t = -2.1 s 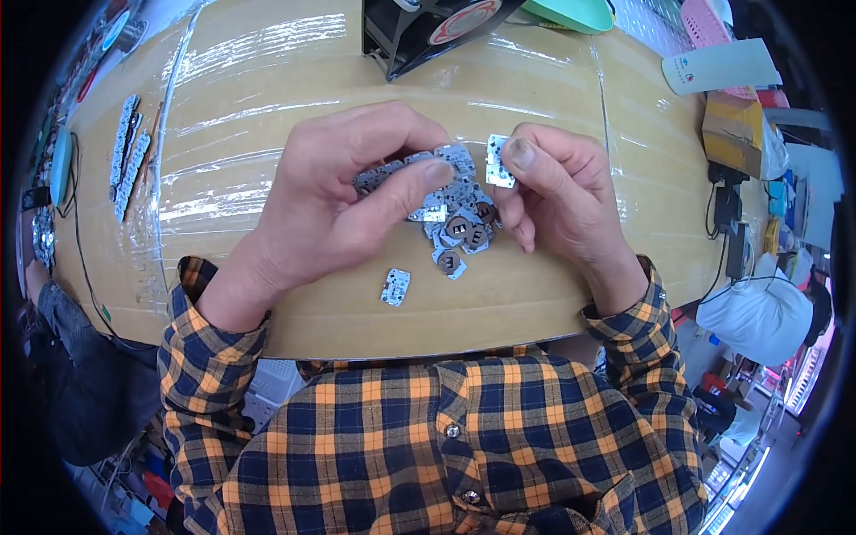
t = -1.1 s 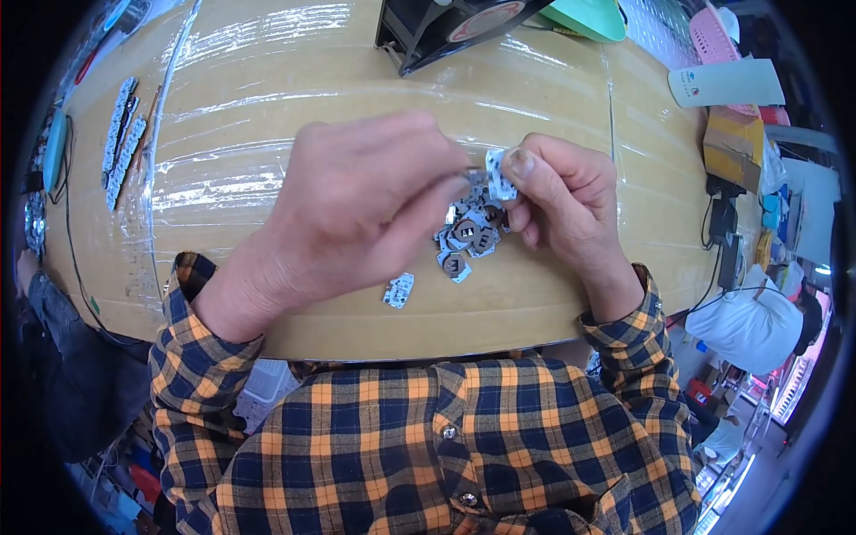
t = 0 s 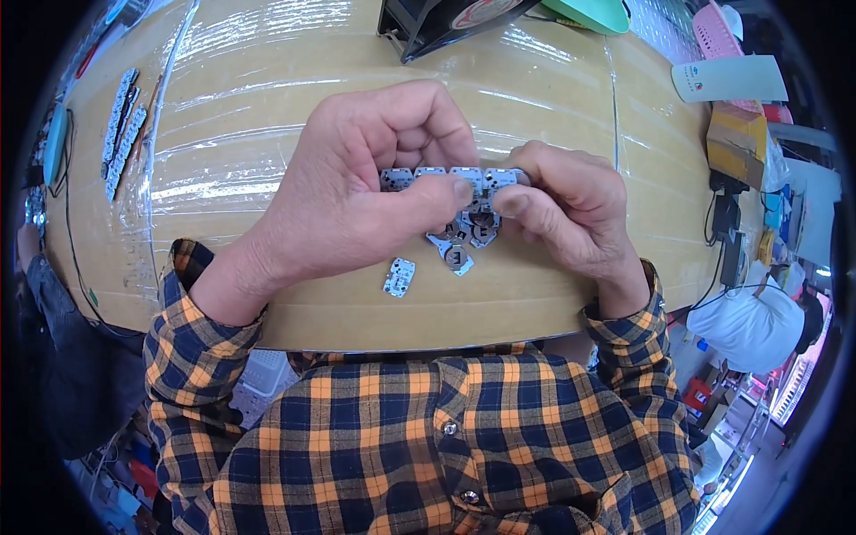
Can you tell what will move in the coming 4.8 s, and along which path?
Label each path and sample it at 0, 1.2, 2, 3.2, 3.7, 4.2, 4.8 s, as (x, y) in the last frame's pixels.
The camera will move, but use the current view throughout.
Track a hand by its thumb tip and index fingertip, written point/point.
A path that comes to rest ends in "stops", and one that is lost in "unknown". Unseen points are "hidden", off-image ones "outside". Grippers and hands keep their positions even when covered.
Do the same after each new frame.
strip of small white circuit boards: (448, 178) (454, 168) hidden (395, 114) (405, 139) (420, 143) (422, 153)
small white circuit board: hidden (509, 167) (516, 131) (497, 140) (475, 172) hidden hidden
left hand: (473, 188)/(468, 167) (459, 169)/(482, 147) (480, 205)/(506, 193) (419, 121)/(428, 96) (421, 147)/(438, 125) (445, 158)/(456, 130) (446, 153)/(454, 131)
right hand: (502, 189)/(506, 201) (515, 152)/(511, 193) (532, 118)/(521, 163) (493, 129)/(507, 175) (495, 135)/(504, 177) (500, 141)/(498, 171) (479, 160)/(491, 172)

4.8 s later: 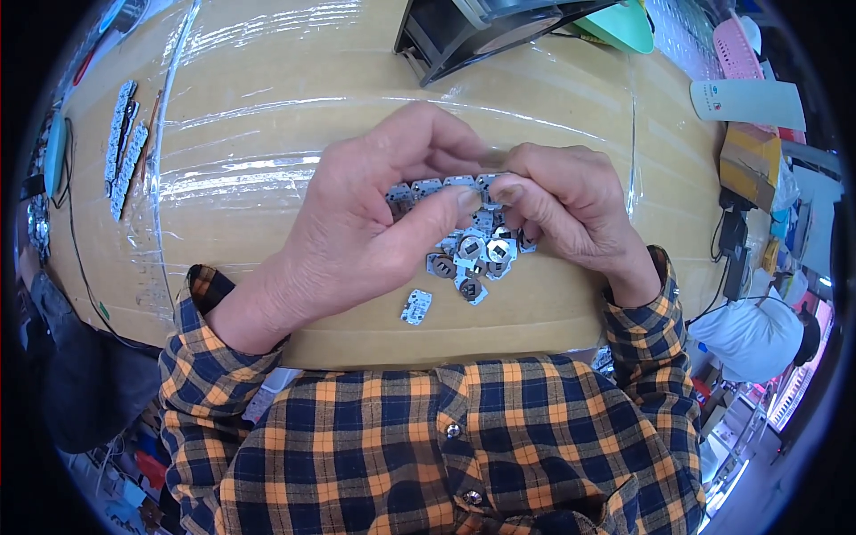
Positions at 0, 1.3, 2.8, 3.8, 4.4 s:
strip of small white circuit boards: (439, 187) (474, 164) (454, 178) (439, 192) (443, 176)
left hand: (463, 191)/(472, 167) (441, 172)/(465, 146) (465, 195)/(480, 172) (448, 205)/(456, 184) (435, 188)/(445, 170)
right hand: (497, 196)/(507, 203) (513, 153)/(511, 198) (502, 191)/(509, 205) (479, 211)/(494, 212) (482, 194)/(491, 193)

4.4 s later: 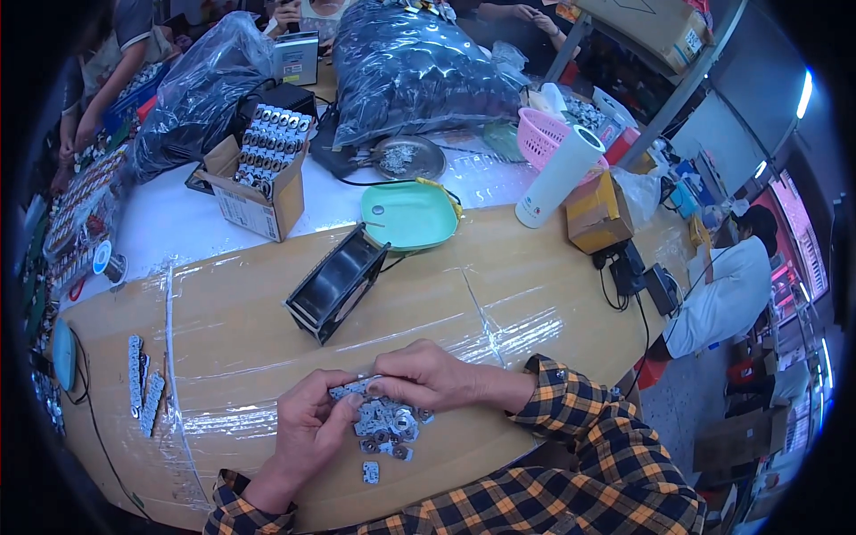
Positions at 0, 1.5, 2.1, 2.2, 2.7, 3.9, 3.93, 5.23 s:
left hand: (352, 397)/(354, 385) (347, 387)/(350, 367) (357, 391)/(355, 374) (357, 391)/(355, 374) (350, 389)/(347, 370) (366, 399)/(380, 385) (365, 397)/(379, 383) (356, 388)/(354, 380)
right hand: (377, 391)/(386, 388) (384, 357)/(403, 381) (382, 365)/(397, 386) (382, 364)/(398, 386) (381, 372)/(401, 392) (383, 388)/(399, 394) (383, 387)/(397, 393) (381, 369)/(394, 390)

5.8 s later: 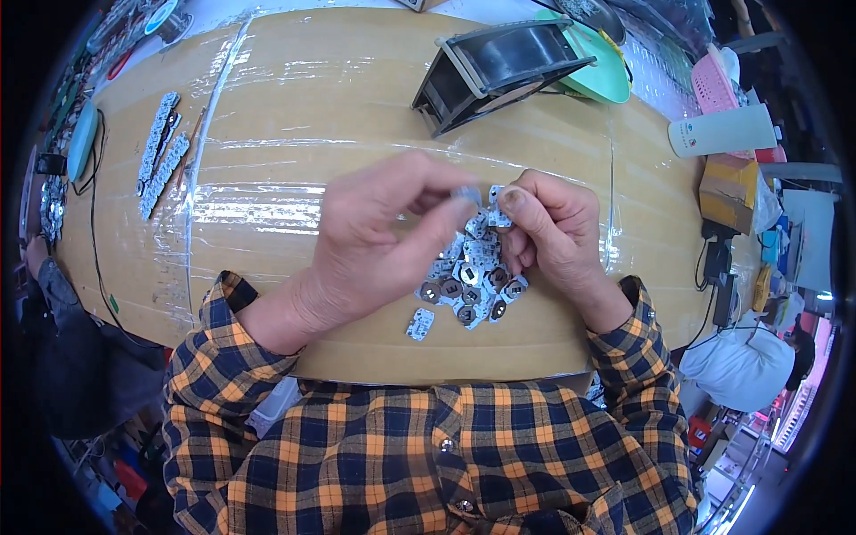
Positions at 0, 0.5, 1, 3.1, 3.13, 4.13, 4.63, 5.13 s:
strip of small white circuit boards: (163, 177) (163, 177) (163, 177) (163, 177) (163, 177) (357, 164) (396, 194) (429, 163)
small white circuit board: (499, 206) (496, 211) (509, 184) hidden hidden hidden hidden hidden
left hand: (464, 216)/(477, 198) (452, 201)/(469, 175) (479, 264)/(500, 252) (397, 155)/(374, 134) (339, 127)/(321, 112) (378, 115)/(389, 128) (417, 176)/(427, 158) (400, 175)/(407, 140)
right hand: (511, 191)/(510, 228) (507, 196)/(499, 231) (521, 166)/(523, 214) (540, 165)/(532, 202) (540, 163)/(532, 200) (518, 177)/(509, 215) (514, 177)/(505, 215) (491, 194)/(491, 241)

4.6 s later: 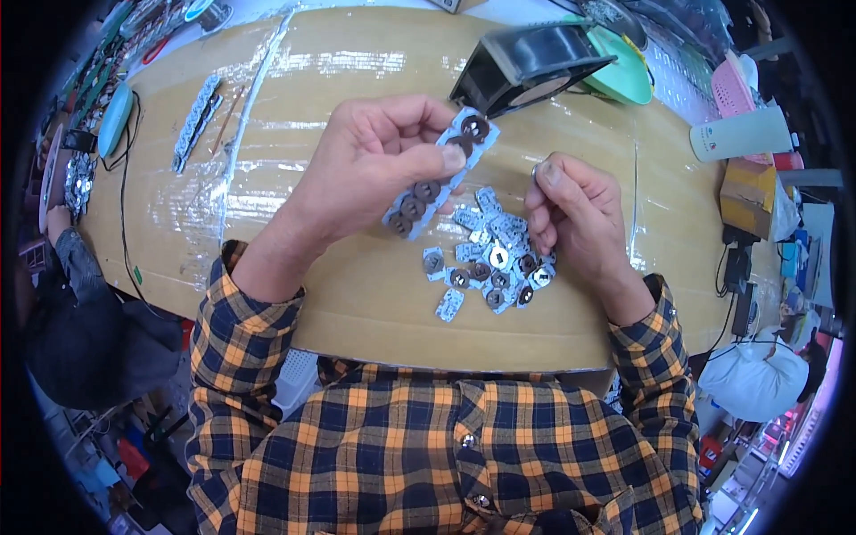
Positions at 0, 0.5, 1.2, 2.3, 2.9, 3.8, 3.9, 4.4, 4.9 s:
strip of small white circuit boards: (441, 171) (477, 136) (497, 205) (473, 216) (468, 183) (495, 171) (493, 168) (503, 184) (496, 200)
left hand: (461, 156)/(469, 143) (450, 147)/(457, 117) (476, 189)/(500, 162) (486, 225)/(479, 223) (484, 190)/(485, 184) (479, 182)/(491, 168) (477, 178)/(490, 161) (477, 191)/(502, 178) (485, 204)/(500, 192)
right hand: (548, 167)/(539, 203) (527, 182)/(525, 226) (548, 161)/(541, 192) (518, 223)/(537, 233) (548, 171)/(535, 211) (534, 184)/(530, 216) (534, 182)/(531, 216) (539, 173)/(537, 210) (519, 209)/(526, 221)

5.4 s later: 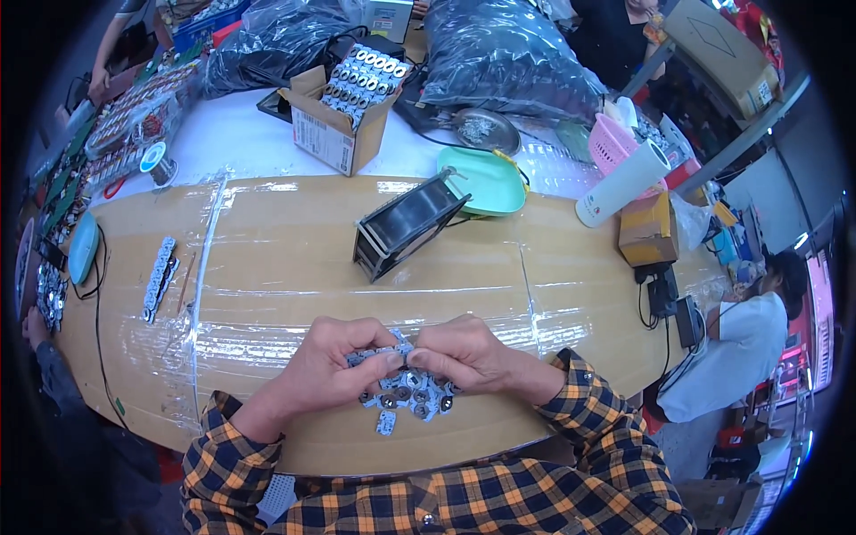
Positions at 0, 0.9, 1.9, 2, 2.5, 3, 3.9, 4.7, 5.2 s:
strip of small white circuit boards: (380, 356) (379, 337) (396, 328) (398, 327) (385, 329) (390, 337) (376, 338) (386, 352) (393, 328)
left hand: (394, 356)/(394, 360) (400, 342)/(404, 334) unknown
right hand: (416, 354)/(429, 362) (435, 308)/(438, 341) (428, 314)/(433, 342) (426, 312)/(433, 341) (425, 311)/(434, 340) (414, 342)/(431, 353) (425, 332)/(433, 355) (442, 310)/(450, 346) (432, 312)/(441, 341)

